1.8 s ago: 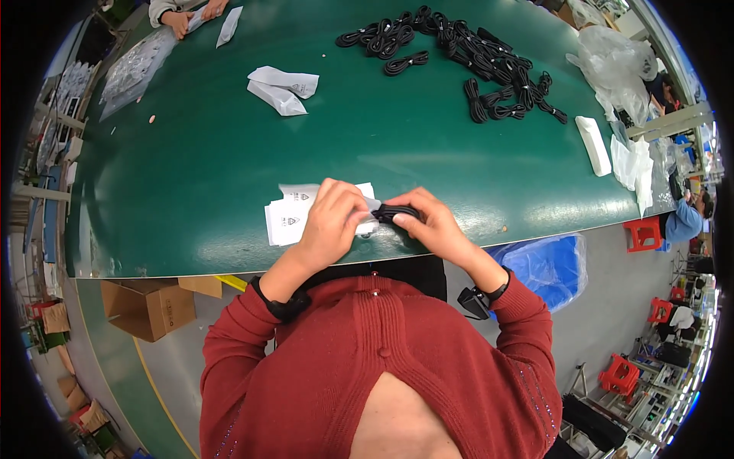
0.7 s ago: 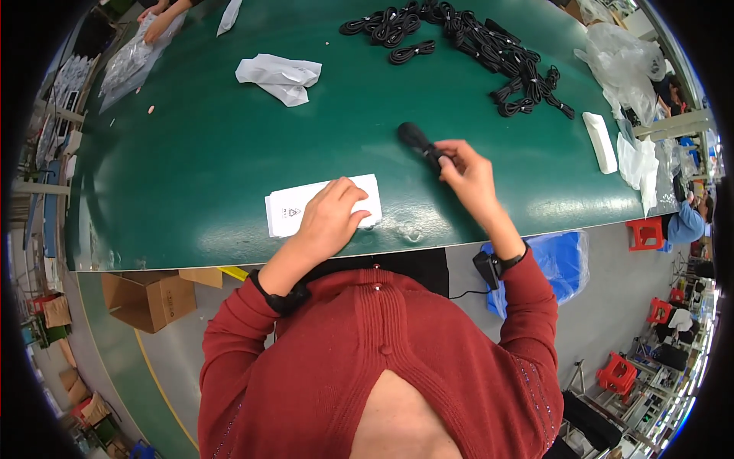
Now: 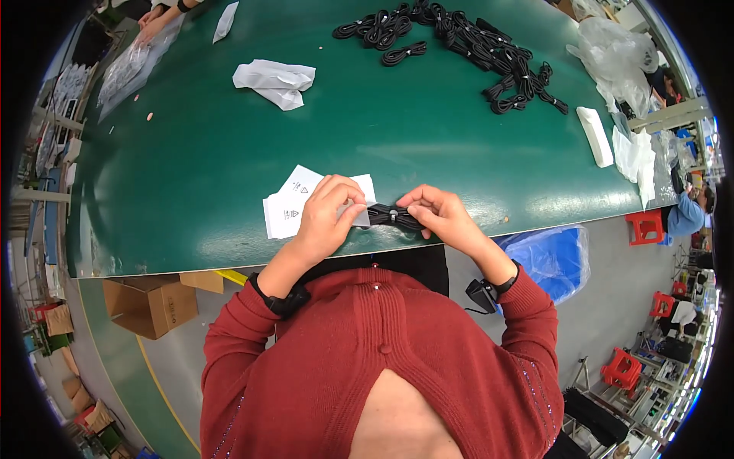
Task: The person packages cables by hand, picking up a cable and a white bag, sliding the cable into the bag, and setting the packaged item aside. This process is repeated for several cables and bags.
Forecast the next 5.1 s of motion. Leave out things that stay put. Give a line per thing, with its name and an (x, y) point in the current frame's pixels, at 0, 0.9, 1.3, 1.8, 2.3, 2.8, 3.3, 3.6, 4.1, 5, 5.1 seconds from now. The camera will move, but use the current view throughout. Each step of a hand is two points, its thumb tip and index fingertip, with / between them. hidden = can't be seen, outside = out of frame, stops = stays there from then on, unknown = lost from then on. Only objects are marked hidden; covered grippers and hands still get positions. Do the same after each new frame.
coiled black cable: (499, 86) (499, 86) (500, 89) (445, 90) (410, 120) (398, 176) (393, 196) (394, 197) (392, 210) hidden hidden
coiled black cable: (508, 103) (508, 103) (510, 103) (457, 87) (435, 116) (446, 131) stops
white bag with cable: (288, 72) (288, 72) (292, 66) (282, 28) stops
white bag with cable: (281, 98) (277, 93) (275, 92) (262, 48) (269, 54) stops
white bag: (267, 77) (268, 75) (268, 74) (260, 38) (268, 39) stops
white bag: (325, 197) (290, 99) (257, 70) (239, 39) (246, 42) stops
white bag: hidden (322, 205) (322, 205) (322, 205) (322, 205) (320, 208) (321, 207) (321, 206) (331, 197) (324, 129) (302, 103)
left hand: (359, 202)/(356, 201) (257, 78)/(266, 80) (288, 119)/(295, 81) (275, 81)/(282, 52) (341, 218)/(339, 202) (367, 210)/(363, 199) (355, 199)/(353, 197) (361, 201)/(359, 199) (362, 202)/(359, 199) (296, 78)/(311, 78) (264, 60)/(276, 56)
right hand: (410, 219)/(401, 206) (406, 153)/(401, 137) (492, 108)/(501, 94) (439, 111)/(437, 88) (415, 146)/(413, 119) (402, 193)/(403, 169) (411, 213)/(399, 189) (408, 212)/(393, 192) (397, 224)/(391, 203) (438, 158)/(446, 137) (443, 157)/(452, 137)

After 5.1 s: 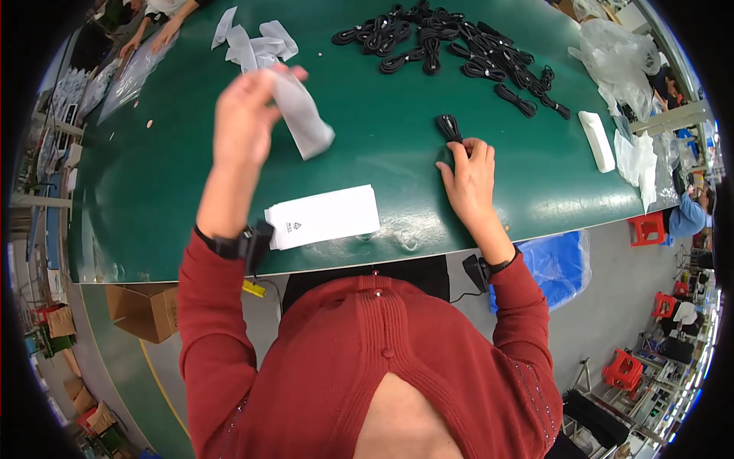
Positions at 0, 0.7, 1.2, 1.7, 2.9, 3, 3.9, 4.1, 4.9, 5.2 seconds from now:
coiled black cable: (452, 137) (406, 193) (394, 226) (380, 204) hidden hidden hidden hidden hidden hidden
coiled black cable: hidden hidden hidden hidden hidden hidden (507, 142) (498, 144) (402, 224) (407, 215)
pile of coiled black cables: (469, 46) (469, 46) (469, 46) (469, 46) (491, 40) (490, 39) (433, 67) stops
white bag: (302, 112) (248, 91) (248, 91) (248, 91) hidden hidden hidden hidden hidden hidden
white bag: (323, 216) (321, 217) (327, 204) (357, 207) hidden hidden hidden hidden hidden hidden
white bag: hidden hidden hidden hidden (333, 217) (333, 217) (333, 217) (333, 219) (340, 206) (345, 204)
left hand: (262, 70)/(274, 66) (362, 213)/(358, 207) (362, 216)/(360, 214) (361, 190)/(355, 188) (336, 243)/(335, 209) (337, 242)/(336, 209) (352, 225)/(349, 213) (373, 222)/(371, 212) (374, 214)/(370, 211) (382, 215)/(378, 213)
right hand: (444, 164)/(453, 145) (423, 210)/(418, 186) (409, 231)/(398, 211) (386, 218)/(379, 191) (491, 63)/(499, 51) (488, 63)/(496, 51) (522, 146)/(511, 125) (504, 161)/(502, 138) (416, 232)/(407, 210) (407, 217)/(399, 202)

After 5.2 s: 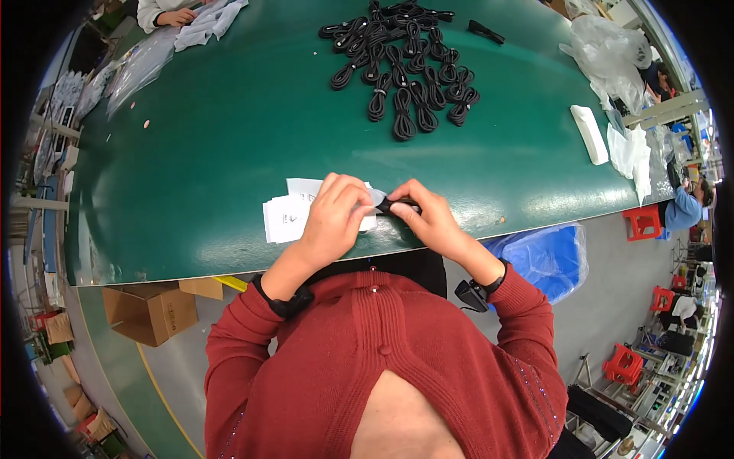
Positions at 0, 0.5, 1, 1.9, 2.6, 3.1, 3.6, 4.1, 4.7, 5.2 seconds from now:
coiled black cable: (393, 207) (366, 173) hidden hidden hidden hidden hidden hidden hidden hidden
coiled black cable: (403, 115) (403, 115) (407, 112) (383, 210) (383, 187) (286, 89) hidden hidden hidden hidden
coiled black cable: (423, 107) (423, 107) (423, 107) (423, 107) (423, 107) (423, 117) (417, 138) (398, 173) (395, 200) (390, 213)
white bag: (330, 195) (350, 183) (283, 72) stops
white bag: hidden (323, 212) (323, 212) (321, 206) (330, 192) (280, 85) (251, 65) (245, 67) stops
left hand: (368, 207)/(364, 204) (342, 159)/(338, 158) (343, 183)/(340, 168) (351, 202)/(349, 201) (360, 185)/(352, 182) (283, 70)/(281, 72) (231, 43)/(234, 39) (366, 216)/(362, 208) (361, 205)/(357, 204) (353, 205)/(350, 204)
right hand: (393, 209)/(386, 195) (383, 175)/(379, 153) (405, 131)/(417, 118) (403, 217)/(393, 199) (380, 192)/(389, 169) (430, 138)/(431, 118) (425, 150)/(427, 131) (409, 185)/(406, 161) (409, 215)/(399, 190) (399, 221)/(388, 201)

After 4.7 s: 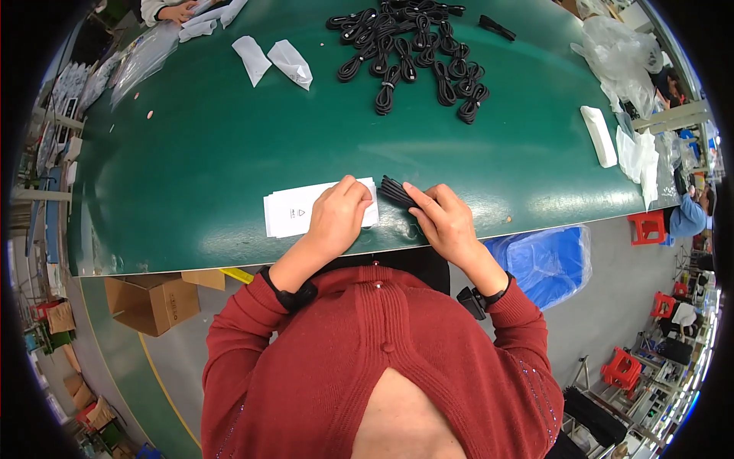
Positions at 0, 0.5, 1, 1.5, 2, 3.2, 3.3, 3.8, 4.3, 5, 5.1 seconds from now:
coiled black cable: (403, 197) (397, 211) (391, 209) (345, 157) hidden hidden hidden hidden hidden hidden hidden
coiled black cable: (387, 90) (387, 90) (387, 90) (387, 90) (387, 90) (388, 206) (395, 218) (355, 135) hidden hidden hidden
coiled black cable: (405, 61) (405, 61) (405, 61) (405, 61) (405, 61) (405, 61) (405, 61) (405, 61) (383, 113) (397, 190) (394, 194)
white bag: (321, 207) (323, 192) (335, 195) (328, 161) (308, 116) (246, 89) stops
white bag: hidden hidden hidden (322, 207) (322, 207) (322, 206) (329, 192) (343, 155) (286, 82) stops
left hand: (367, 200)/(363, 199) (359, 200)/(356, 199) (360, 192)/(357, 189) (338, 147)/(335, 148) (285, 89)/(295, 79) (360, 203)/(357, 200) (365, 206)/(362, 203) (338, 140)/(338, 136) (334, 169)/(332, 153) (355, 200)/(351, 199) (353, 198)/(349, 197)
right hand: (416, 211)/(407, 186) (406, 217)/(395, 197) (391, 207)/(386, 188) (364, 170)/(359, 150) (374, 113)/(366, 94) (397, 211)/(389, 190) (394, 211)/(388, 193) (397, 143)/(385, 121) (391, 119)/(379, 99) (416, 206)/(406, 180) (415, 211)/(403, 187)

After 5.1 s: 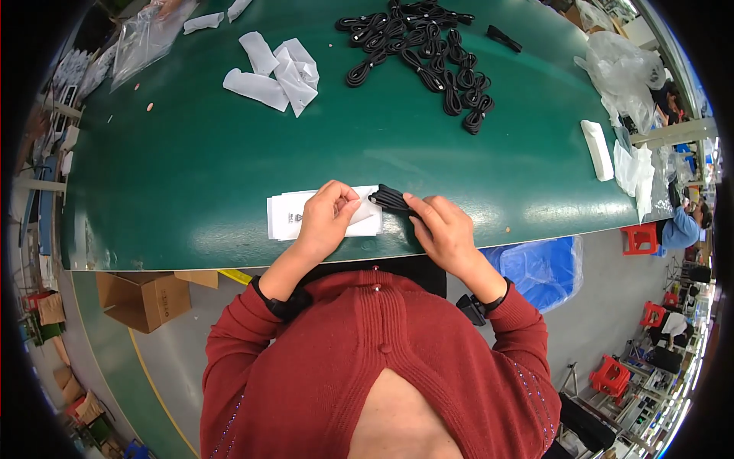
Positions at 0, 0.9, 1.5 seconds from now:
coiled black cable: (399, 202) (397, 178) hidden
white bag: (327, 211) (352, 180) (316, 87)
left hand: (356, 203)/(352, 203) (368, 173)/(364, 170) (303, 87)/(301, 75)
right hand: (417, 219)/(408, 196) (401, 194)/(400, 173) (470, 124)/(477, 114)

